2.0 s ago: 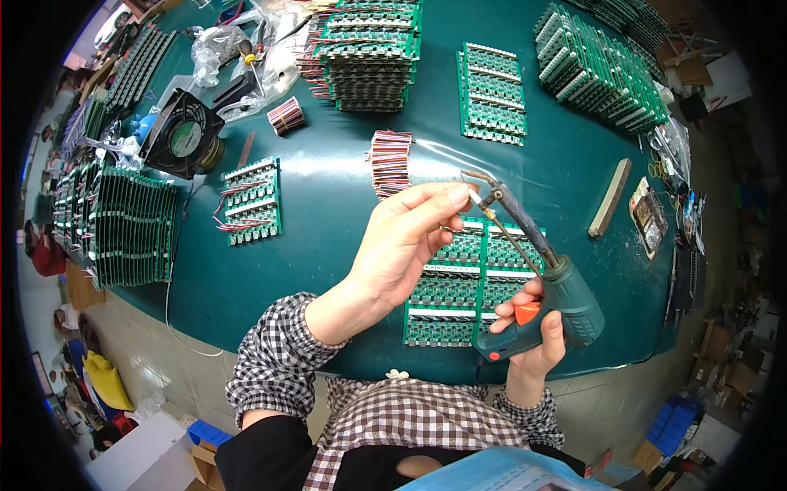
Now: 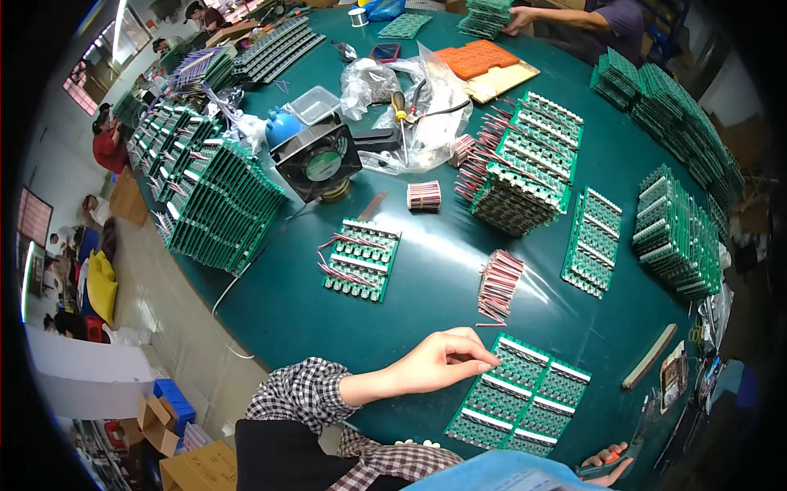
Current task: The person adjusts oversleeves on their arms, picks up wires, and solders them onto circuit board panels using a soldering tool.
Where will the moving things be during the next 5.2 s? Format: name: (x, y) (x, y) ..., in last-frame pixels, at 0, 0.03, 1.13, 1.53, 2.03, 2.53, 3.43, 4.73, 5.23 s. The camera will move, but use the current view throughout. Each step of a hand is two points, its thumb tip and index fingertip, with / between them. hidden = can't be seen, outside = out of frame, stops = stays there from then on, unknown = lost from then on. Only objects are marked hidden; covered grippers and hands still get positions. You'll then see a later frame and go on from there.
green soldering gun with orange trigger: (625, 457) (626, 456) (625, 453) (626, 451) (629, 448) (611, 430) (581, 424) (588, 430) (599, 432)
left hand: (484, 370)/(497, 364) (484, 370)/(497, 364) (479, 370)/(490, 362) (482, 360)/(493, 353) (486, 364)/(499, 358) (494, 372)/(507, 364) (517, 365)/(525, 358) (489, 365)/(492, 353) (481, 340)/(485, 328)
right hand: (631, 463)/(623, 447) (632, 463)/(624, 447) (627, 461)/(621, 447) (627, 456)/(621, 444) (631, 456)/(623, 445) (613, 448)/(593, 430) (579, 441)/(557, 421) (587, 441)/(569, 426) (597, 447)/(581, 429)

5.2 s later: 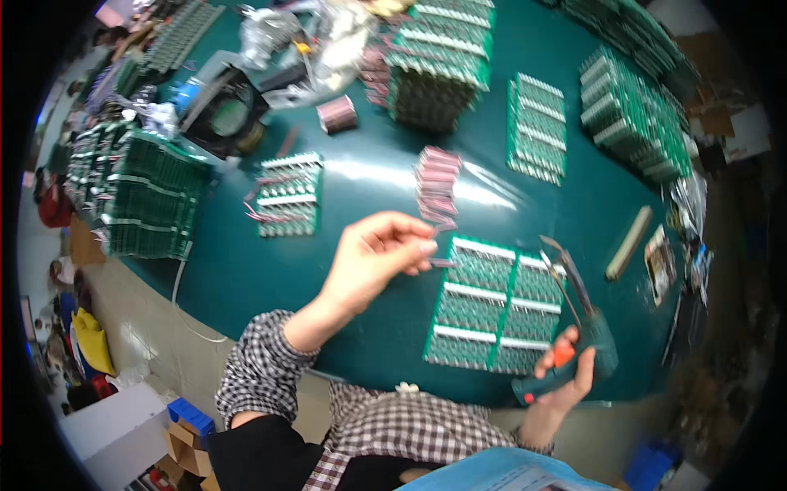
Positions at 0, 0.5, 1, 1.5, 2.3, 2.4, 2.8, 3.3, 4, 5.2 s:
green soldering gun with orange trigger: (593, 333) (614, 344) (615, 345) (616, 346) (596, 356) (591, 355) (585, 353) (601, 353) (606, 357) (603, 327)
left hand: (429, 249)/(430, 236) (337, 92)/(303, 41) outside (356, 59)/(335, 8) (449, 251)/(454, 243) (448, 255)/(453, 248) (430, 272)/(441, 265) (441, 277)/(453, 270) (456, 276)/(466, 263) (459, 274)/(469, 258)
right hand: (595, 349)/(571, 332) (617, 355)/(602, 341) (616, 354)/(601, 341) (616, 359)/(603, 344) (596, 373)/(575, 352) (591, 371)/(570, 351) (584, 371)/(562, 347) (602, 366)/(582, 350) (605, 367)/(590, 354) (602, 340)/(589, 323)

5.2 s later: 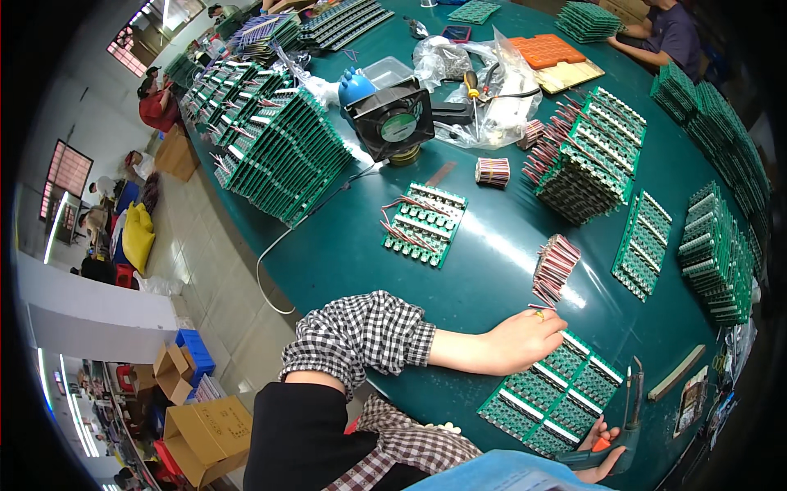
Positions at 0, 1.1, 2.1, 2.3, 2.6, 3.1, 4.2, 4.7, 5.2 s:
green soldering gun with orange trigger: (627, 439) (617, 456) (610, 452) (608, 453) (603, 454) (596, 453) (586, 447) stops
left hand: (538, 350)/(553, 339) (514, 334)/(525, 333) (524, 354)/(546, 350) (524, 360)/(545, 352) (529, 359)/(549, 353) stops
right hand: (621, 451)/(617, 432) (610, 472)/(603, 447) (601, 467)/(592, 445) (599, 468)/(591, 445) (594, 468)/(587, 446) (585, 466)/(581, 446) (578, 457)/(571, 444) stops

